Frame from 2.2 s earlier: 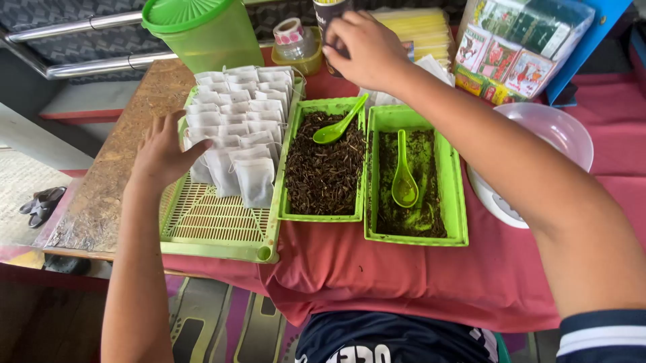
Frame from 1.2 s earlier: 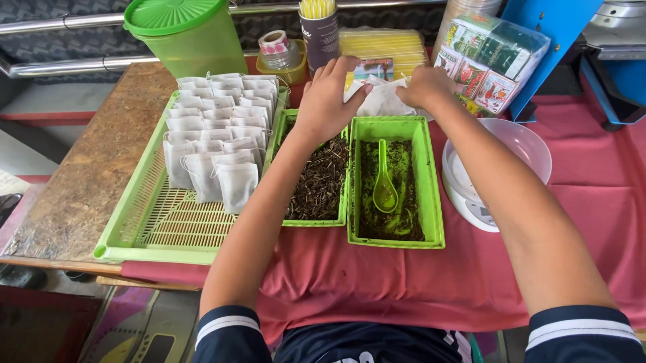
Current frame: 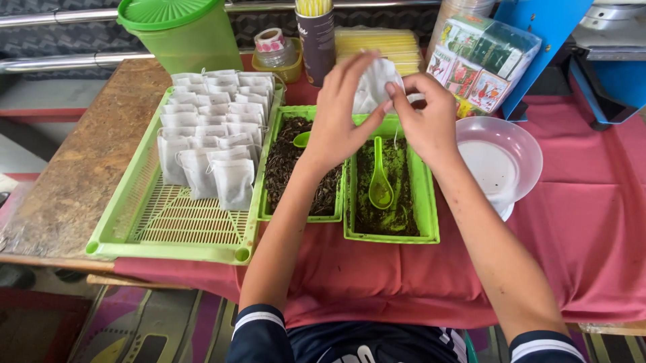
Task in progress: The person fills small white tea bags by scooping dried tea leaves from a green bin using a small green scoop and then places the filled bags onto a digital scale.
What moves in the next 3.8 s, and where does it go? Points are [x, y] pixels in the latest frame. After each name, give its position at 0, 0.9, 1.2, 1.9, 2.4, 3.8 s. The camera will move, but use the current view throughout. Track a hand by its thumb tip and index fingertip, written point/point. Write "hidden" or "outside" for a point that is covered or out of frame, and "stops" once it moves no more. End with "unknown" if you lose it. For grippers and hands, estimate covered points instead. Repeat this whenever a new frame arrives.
white drawstring tea bag: [376, 85] [379, 125] [381, 119] [377, 121] [374, 119] [372, 123]
left hand: [393, 103]/[377, 53] [377, 122]/[379, 115] [371, 118]/[372, 116] [366, 114]/[366, 114] [360, 111]/[358, 113] [355, 112]/[361, 108]
right hand: [391, 86]/[392, 103] [389, 119]/[386, 132] [398, 112]/[390, 126] [392, 127]/[389, 121] [369, 138]/[379, 128] [387, 139]/[391, 132]

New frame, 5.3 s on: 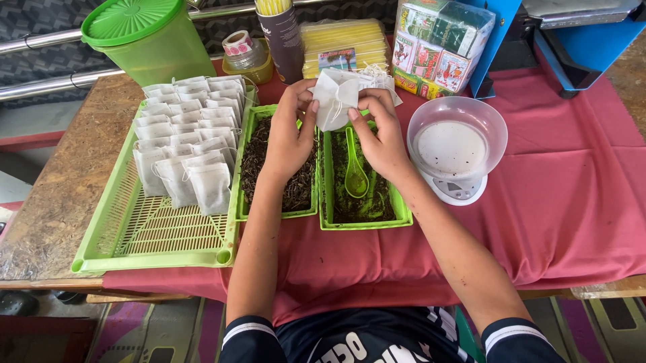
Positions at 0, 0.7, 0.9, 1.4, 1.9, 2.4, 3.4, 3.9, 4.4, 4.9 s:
white drawstring tea bag: [334, 100] [345, 92] [346, 95] [344, 97] [342, 99] [345, 108] [346, 121] [329, 113] [335, 116] [336, 117]
left hand: [313, 103]/[315, 80] [346, 126]/[314, 101] [335, 112]/[322, 106] [325, 107]/[321, 107] [326, 109]/[322, 108] [316, 102]/[314, 102] [339, 115]/[332, 102] [340, 119]/[332, 108] [334, 114]/[327, 115] [321, 120]/[323, 116]
right hand: [351, 109]/[350, 114] [361, 105]/[366, 113] [360, 104]/[366, 113] [365, 99]/[372, 92] [364, 100]/[364, 102] [378, 93]/[376, 103] [370, 98]/[362, 100] [353, 125]/[341, 98] [345, 126]/[333, 100] [348, 123]/[336, 115]

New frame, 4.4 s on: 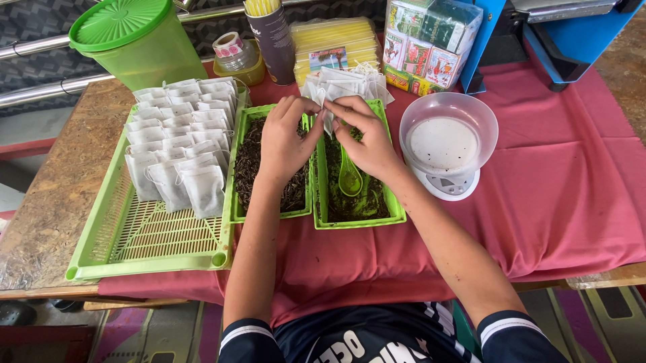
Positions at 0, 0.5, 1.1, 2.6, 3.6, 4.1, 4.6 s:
left hand: [325, 112]/[318, 113] [313, 119]/[314, 115] [319, 127]/[316, 128] [309, 107]/[312, 102] [311, 108]/[309, 89] [313, 108]/[311, 90] [319, 109]/[310, 89]
right hand: [336, 124]/[323, 99] [340, 121]/[327, 113] [347, 118]/[335, 112] [343, 108]/[339, 97] [348, 104]/[345, 96] [341, 110]/[343, 110] [345, 105]/[347, 110]

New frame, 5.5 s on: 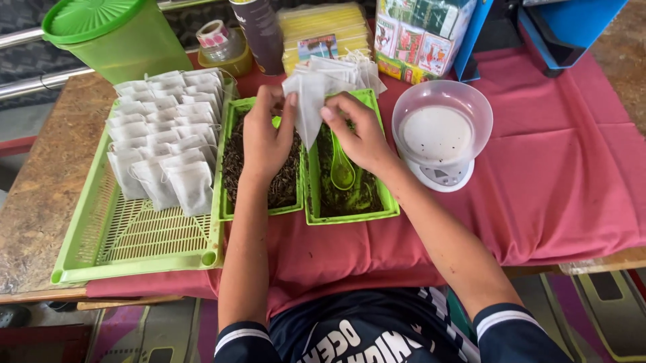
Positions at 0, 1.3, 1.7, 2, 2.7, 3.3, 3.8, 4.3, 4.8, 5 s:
white drawstring tea bag: [308, 106] [305, 102] [297, 107] [298, 109] [284, 94] [236, 90] [214, 89] [216, 89] [209, 90] [210, 89]
small green plastic scoop: [278, 121] [278, 121] [278, 121] [278, 121] [278, 121] [278, 121] [267, 120] [234, 123] [233, 166] [234, 166]
left hand: [291, 97]/[290, 100] [296, 98]/[287, 102] [292, 100]/[279, 109] [292, 102]/[281, 112] [271, 92]/[265, 94] [223, 89]/[218, 87] [199, 90]/[196, 90] [199, 91]/[195, 91] stops
right hand: [324, 110]/[322, 115] [321, 104]/[326, 95] [309, 128]/[316, 117] [315, 124]/[318, 116] [327, 133]/[329, 117] [325, 140]/[324, 110] [283, 98]/[296, 85] [251, 109]/[247, 110] [288, 170]/[271, 162] [266, 171]/[263, 165]

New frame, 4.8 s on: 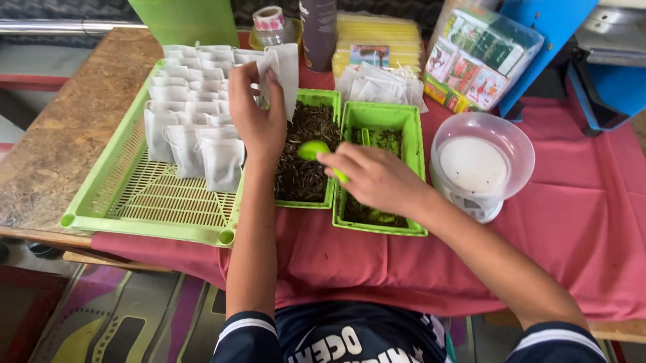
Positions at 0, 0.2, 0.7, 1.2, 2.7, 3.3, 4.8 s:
white drawstring tea bag: [283, 77] [283, 75] [284, 79] [287, 78] [288, 96] [287, 95] [296, 99]
small green plastic scoop: [322, 157] [313, 157] [316, 109] [321, 118] [340, 78] [332, 78] [318, 82]
left hand: [267, 73]/[265, 77] [268, 74]/[267, 76] [268, 74]/[266, 75] [270, 74]/[270, 75] [277, 86]/[275, 89] [283, 88]/[281, 84] [314, 115]/[290, 72]
right hand: [335, 171]/[322, 160] [312, 167]/[310, 161] [320, 112]/[313, 107] [321, 109]/[319, 124] [353, 63]/[340, 70] [347, 61]/[334, 69] [315, 73]/[306, 75]

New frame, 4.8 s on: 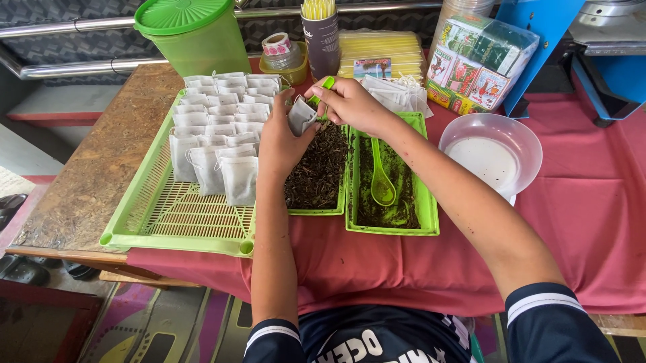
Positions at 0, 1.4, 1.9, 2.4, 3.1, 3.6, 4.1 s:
white drawstring tea bag: [301, 115] [294, 117] [289, 112] stops
small green plastic scoop: [315, 99] [305, 90] [340, 67] [316, 115] [322, 131] [327, 110] [332, 84]
left hand: [318, 128]/[293, 91] [304, 126]/[287, 90] [300, 117]/[283, 90] [301, 114]/[280, 86] [299, 116]/[279, 88] [296, 120]/[278, 89] [293, 126]/[279, 92]
right hand: [316, 90]/[308, 92] [309, 79]/[305, 83] [364, 47]/[350, 54] [321, 111]/[314, 107] [324, 116]/[321, 126] [340, 88]/[337, 99] [353, 67]/[350, 67]

